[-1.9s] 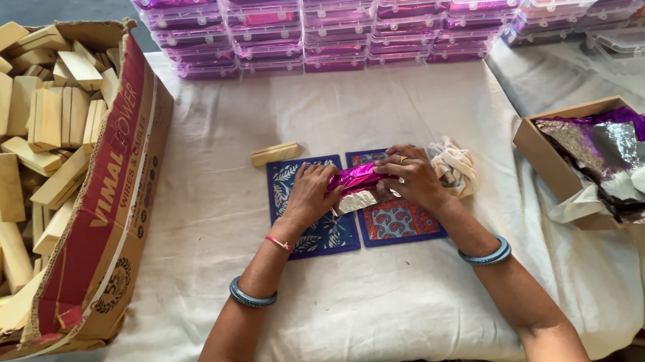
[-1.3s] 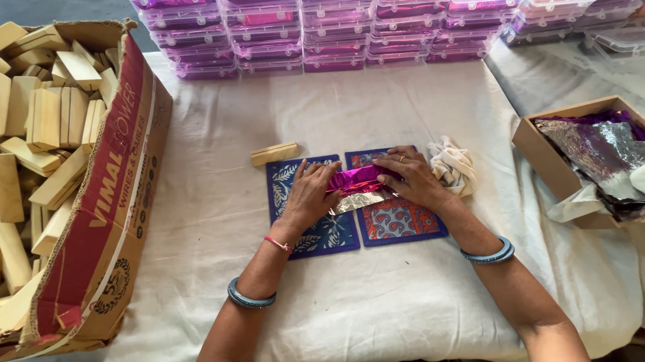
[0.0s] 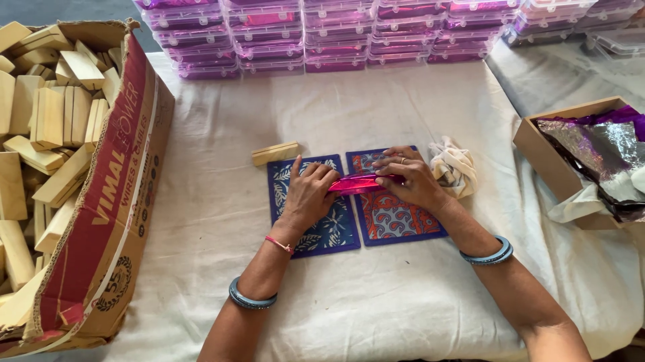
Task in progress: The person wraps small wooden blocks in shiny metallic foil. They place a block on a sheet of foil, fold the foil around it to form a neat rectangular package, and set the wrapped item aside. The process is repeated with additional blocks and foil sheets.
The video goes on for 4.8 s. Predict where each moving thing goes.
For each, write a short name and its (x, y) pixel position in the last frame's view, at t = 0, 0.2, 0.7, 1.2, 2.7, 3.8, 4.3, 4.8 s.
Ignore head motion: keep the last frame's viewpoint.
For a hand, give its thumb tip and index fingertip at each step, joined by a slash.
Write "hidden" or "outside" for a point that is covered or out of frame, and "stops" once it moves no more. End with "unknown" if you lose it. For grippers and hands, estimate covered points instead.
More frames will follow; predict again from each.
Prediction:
magenta foil-wrapped block: (361, 184) (362, 184) (363, 185) (365, 180) (359, 180) (355, 180) (357, 181) (347, 134)
left hand: (335, 193)/(338, 177) (348, 198)/(336, 179) (341, 201)/(339, 176) (365, 211)/(360, 167) (335, 194)/(336, 166) (334, 193)/(334, 163) (334, 193)/(334, 164) (330, 186)/(320, 159)
right hand: (377, 181)/(379, 174) (377, 182)/(377, 175) (375, 194)/(373, 177) (375, 194)/(370, 167) (347, 210)/(340, 176) (374, 193)/(372, 169) (368, 194)/(370, 164) (364, 142)/(363, 122)

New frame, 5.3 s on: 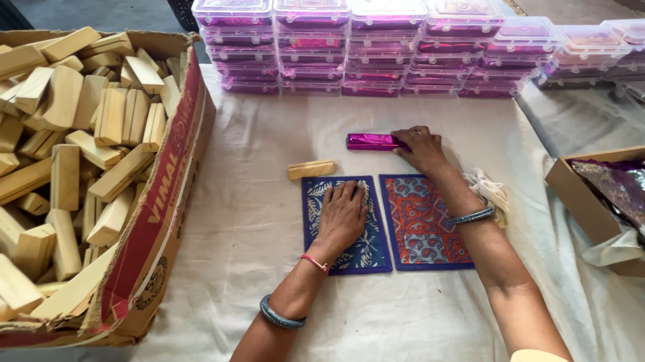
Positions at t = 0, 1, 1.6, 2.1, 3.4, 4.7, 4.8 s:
small wooden block: (311, 170) (335, 162) (389, 179) (394, 183) (392, 177) (403, 177) (403, 177)
magenta and silver foil sheet: hidden hidden hidden outside outside (349, 233) (363, 217)
left hand: (366, 207)/(361, 187) (368, 207)/(364, 189) (368, 207)/(362, 187) (324, 232)/(320, 211) outside (339, 193)/(339, 197) (349, 179)/(352, 178)
right hand: (394, 153)/(392, 134) (346, 167)/(344, 148) (397, 189)/(401, 173) (401, 192)/(405, 178) (399, 192)/(399, 169) (391, 206)/(397, 183) (386, 230)/(396, 193)

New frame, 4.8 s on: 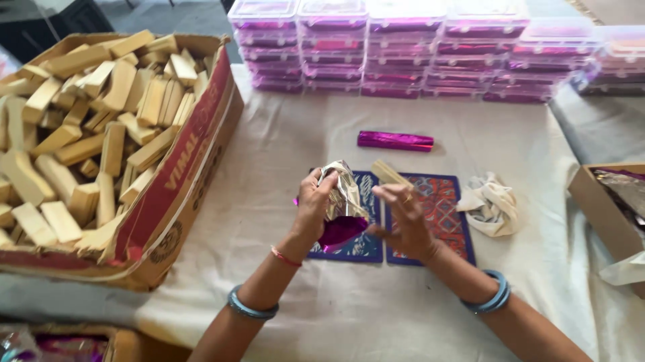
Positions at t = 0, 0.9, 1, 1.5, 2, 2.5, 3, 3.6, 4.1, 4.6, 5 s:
small wooden block: (389, 174) (389, 174) (389, 174) (389, 174) (397, 176) (424, 174) (455, 173) stops
magenta and silver foil sheet: (341, 206) (379, 203) (381, 199) (383, 213) (358, 198) (371, 204) (376, 206) (389, 208) (390, 217) (392, 216) (401, 219)
left hand: (337, 173)/(342, 172) (379, 197)/(354, 164) (372, 190)/(345, 160) (380, 201)/(364, 178) (355, 187)/(366, 179) (360, 193)/(381, 191) (360, 194)/(381, 194) (369, 195)/(378, 191) (354, 197)/(353, 196) (389, 215)/(387, 185) (387, 216)/(380, 187)
right hand: (366, 222)/(376, 186) (411, 181)/(404, 188) (412, 178)/(405, 184) (402, 187)/(403, 192) (400, 185)/(401, 179) (426, 188)/(442, 180) (406, 183)/(387, 192) (433, 173)/(428, 167) (408, 201)/(418, 169) (407, 206)/(417, 171) (418, 209)/(427, 170)

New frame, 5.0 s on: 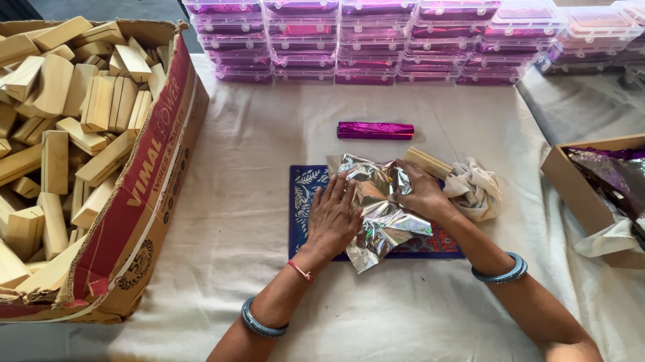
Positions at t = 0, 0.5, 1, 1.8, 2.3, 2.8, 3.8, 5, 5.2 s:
small wooden block: (428, 163) (428, 163) (428, 163) (428, 163) (428, 163) (428, 163) (425, 158) (371, 170) (375, 164)
left hand: (362, 207)/(353, 178) (361, 215)/(343, 176) (342, 192)/(332, 183) (358, 181)/(353, 161) (402, 209)/(395, 180) (391, 204)/(392, 180) (399, 212)/(394, 181) (397, 213)/(387, 181) (389, 214)/(388, 178)
right hand: (391, 197)/(398, 157) (400, 203)/(411, 166) (402, 200)/(415, 167) (400, 201)/(413, 168) (406, 196)/(414, 165) (404, 200)/(409, 179) (431, 170)/(437, 150) (380, 179)/(381, 163) (385, 174)/(385, 156)

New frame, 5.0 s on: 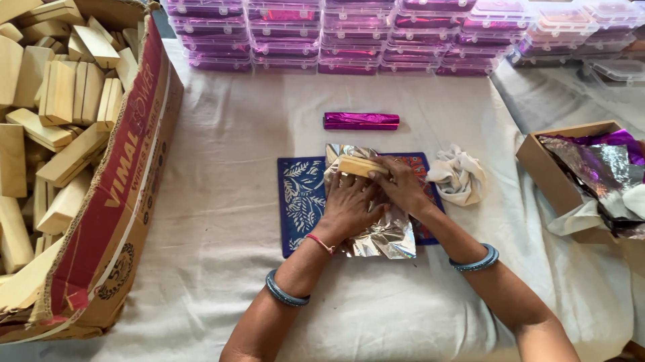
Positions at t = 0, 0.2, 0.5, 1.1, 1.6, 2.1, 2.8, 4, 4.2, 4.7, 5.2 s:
small wooden block: (362, 167) (366, 161) (365, 164) (365, 168) (365, 170) (367, 170) (367, 176) (371, 182) (372, 182) (368, 188) (368, 191)
magenta and silver foil sheet: (372, 205) (369, 205) (369, 205) (370, 206) (368, 206) (368, 205) (366, 200) (368, 215) (368, 218) stops
left hand: (387, 209)/(376, 177) (380, 210)/(377, 174) (359, 191)/(355, 182) (351, 186)/(346, 157) (352, 183)/(347, 156) (351, 182)/(347, 158) (344, 183)/(350, 167) (357, 191)/(368, 174) (358, 185)/(363, 164) (355, 180)/(359, 161) (350, 188)/(355, 176)
right hand: (370, 175)/(370, 159) (374, 170)/(374, 153) (377, 171)/(375, 156) (388, 176)/(375, 160) (388, 176)/(378, 161) (391, 164)/(398, 143) (399, 162)/(400, 159) (395, 171)/(390, 162) (390, 175)/(387, 163) (388, 185)/(382, 181) (384, 193)/(381, 186)

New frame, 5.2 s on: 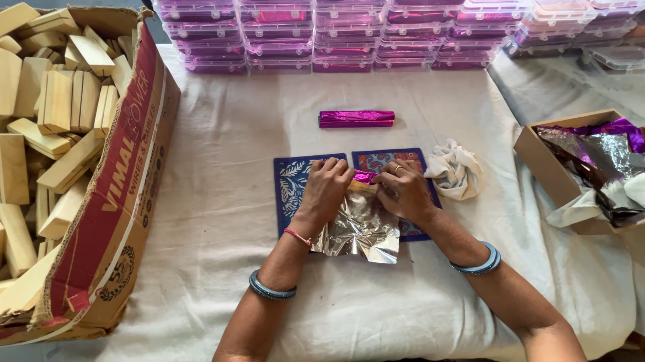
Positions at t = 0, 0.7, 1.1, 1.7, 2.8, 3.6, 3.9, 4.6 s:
magenta and silver foil sheet: (360, 216) (363, 215) (365, 216) (369, 212) (362, 216) (369, 207) (372, 207) (377, 208)
left hand: (345, 184)/(350, 172) (346, 185)/(353, 171) (347, 184)/(353, 173) (348, 186)/(352, 176) (345, 186)/(348, 179) (351, 166)/(339, 159) (357, 183)/(358, 160) (355, 183)/(356, 164)
right hand: (379, 189)/(376, 182) (381, 191)/(385, 167) (379, 190)/(382, 174) (390, 185)/(390, 181) (380, 185)/(383, 176) (387, 184)/(391, 167) (388, 186)/(391, 168) (392, 184)/(392, 161)

